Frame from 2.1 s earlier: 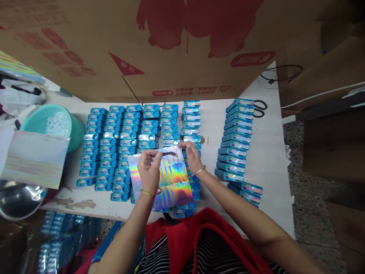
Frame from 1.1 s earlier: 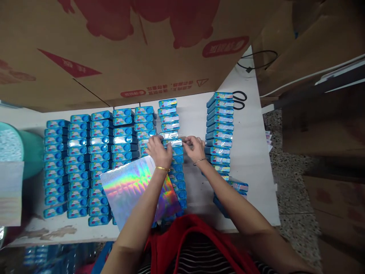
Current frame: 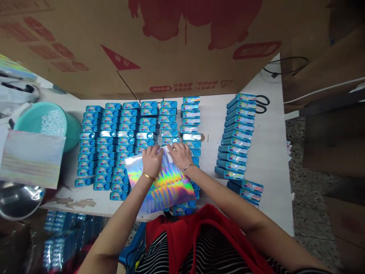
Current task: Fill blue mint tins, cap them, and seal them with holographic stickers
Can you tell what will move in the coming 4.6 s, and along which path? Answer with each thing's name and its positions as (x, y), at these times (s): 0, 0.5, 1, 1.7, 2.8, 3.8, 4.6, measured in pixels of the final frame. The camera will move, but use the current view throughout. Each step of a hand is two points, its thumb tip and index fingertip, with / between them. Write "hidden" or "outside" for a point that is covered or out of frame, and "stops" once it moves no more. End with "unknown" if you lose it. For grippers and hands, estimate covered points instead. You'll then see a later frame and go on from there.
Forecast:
holographic sticker strip: hidden (165, 161) (196, 145) (194, 142) stops
holographic sticker strip: hidden hidden hidden hidden hidden (185, 167) (195, 150)
left hand: (162, 153)/(165, 151) (159, 162)/(154, 163) (189, 144)/(186, 147) (191, 140)/(179, 134) (155, 151)/(155, 148) (180, 165)/(175, 167) (191, 149)/(187, 147)
right hand: (168, 152)/(166, 145) (179, 155)/(173, 154) (205, 145)/(205, 151) (205, 146)/(202, 142) (168, 156)/(164, 148) (195, 168)/(194, 173) (205, 151)/(205, 151)

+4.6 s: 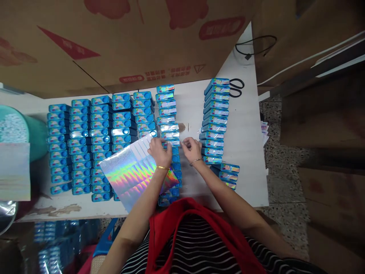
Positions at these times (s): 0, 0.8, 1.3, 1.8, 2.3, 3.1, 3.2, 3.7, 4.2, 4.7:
holographic sticker sheet: (137, 170) (138, 175) (138, 181) (135, 175) (135, 175) (135, 174) (137, 176) (138, 178) stops
holographic sticker strip: hidden hidden hidden (144, 173) (174, 152) (170, 154) hidden hidden hidden hidden
left hand: (168, 143)/(164, 141) (122, 155)/(123, 150) (127, 163)/(129, 161) (136, 173)/(132, 176) (167, 153)/(166, 155) (146, 153)/(145, 150) (126, 156)/(126, 152) (119, 162)/(122, 157) (117, 161)/(118, 158) (122, 171)/(124, 168)
right hand: (183, 143)/(183, 142) (143, 154)/(137, 148) (135, 157)/(132, 151) (151, 171)/(152, 173) (182, 151)/(182, 156) (171, 153)/(170, 144) (155, 156)/(152, 146) (134, 160)/(128, 155) stops

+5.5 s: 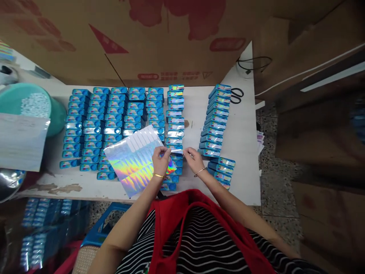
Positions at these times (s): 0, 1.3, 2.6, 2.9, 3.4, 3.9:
holographic sticker strip: hidden hidden (180, 167) (179, 156) (177, 155) hidden
left hand: (170, 149)/(167, 152) (120, 141)/(121, 137) (173, 166)/(171, 169) (174, 157)/(174, 159) (173, 155)/(165, 149) (125, 141)/(126, 136)
right hand: (183, 151)/(183, 156) (141, 144)/(137, 137) (187, 166)/(187, 172) (187, 156)/(188, 162) (187, 158)/(184, 152) (158, 146)/(154, 138)

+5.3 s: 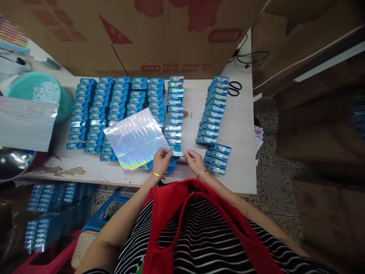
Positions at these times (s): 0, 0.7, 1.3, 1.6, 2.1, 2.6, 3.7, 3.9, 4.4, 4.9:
holographic sticker strip: hidden hidden hidden hidden hidden hidden (168, 165) (176, 161) (176, 155) (174, 156)
left hand: (172, 152)/(169, 154) (171, 147)/(171, 148) (164, 144)/(164, 143) (110, 123)/(114, 118) (116, 122)/(120, 120) (116, 123)/(118, 122) (162, 165)/(159, 167) (169, 160)/(167, 162) (171, 155)/(168, 154) (170, 155)/(162, 150)
right hand: (184, 152)/(185, 159) (183, 147)/(182, 151) (182, 148)/(181, 142) (137, 131)/(134, 126) (127, 129)/(125, 124) (127, 131)/(124, 126) (174, 164)/(177, 170) (183, 161)/(184, 166) (183, 156)/(183, 158) (183, 164)/(180, 156)

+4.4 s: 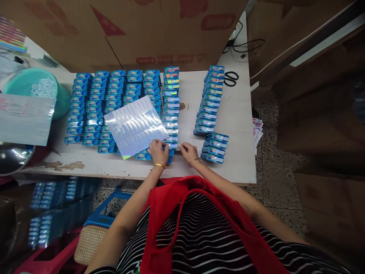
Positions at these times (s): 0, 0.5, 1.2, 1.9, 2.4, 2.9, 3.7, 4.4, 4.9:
holographic sticker strip: hidden hidden hidden (102, 126) (154, 155) (169, 155) (167, 153) hidden hidden
left hand: (167, 145)/(165, 144) (166, 145)/(158, 141) (108, 119)/(112, 117) (102, 128)/(101, 130) (148, 154)/(145, 157) (164, 153)/(161, 156) (164, 152)/(154, 146) (103, 119)/(106, 117) (103, 125)/(107, 124)
right hand: (180, 146)/(180, 149) (180, 154)/(177, 148) (119, 124)/(117, 118) (120, 122)/(118, 117) (160, 153)/(164, 158) (174, 154)/(176, 158) (175, 159)/(172, 155) (115, 123)/(114, 117) (115, 124)/(115, 118)

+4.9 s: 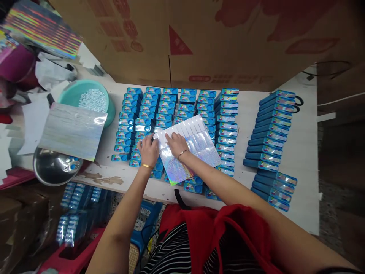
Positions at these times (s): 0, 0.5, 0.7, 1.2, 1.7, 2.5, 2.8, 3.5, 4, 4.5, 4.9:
holographic sticker strip: hidden (196, 183) (224, 198) (228, 195) (224, 195) hidden hidden hidden hidden hidden hidden
row of blue mint tins: (225, 164) (225, 164) (225, 164) (225, 164) (225, 164) (221, 165) (230, 167) (238, 169) stops
row of blue mint tins: (228, 113) (228, 113) (228, 113) (228, 113) (228, 113) (228, 113) (228, 113) (221, 114) (236, 113) (248, 117) (248, 117)
left hand: (159, 145)/(161, 143) (193, 186)/(186, 186) (217, 197)/(210, 196) (220, 193)/(218, 194) (220, 191)/(209, 183) (220, 192)/(227, 172) (232, 194)/(239, 174) (227, 134)/(217, 123) (246, 134)/(241, 119) (170, 132)/(162, 127) (165, 153)/(158, 149)
right hand: (167, 142)/(165, 135) (207, 181)/(200, 182) (233, 198)/(230, 200) (240, 199)/(237, 202) (234, 197)/(230, 188) (226, 161)/(225, 148) (237, 162)/(237, 150) (219, 98)/(221, 87) (238, 98)/(240, 87) (218, 120)/(220, 108) (201, 146)/(207, 137)

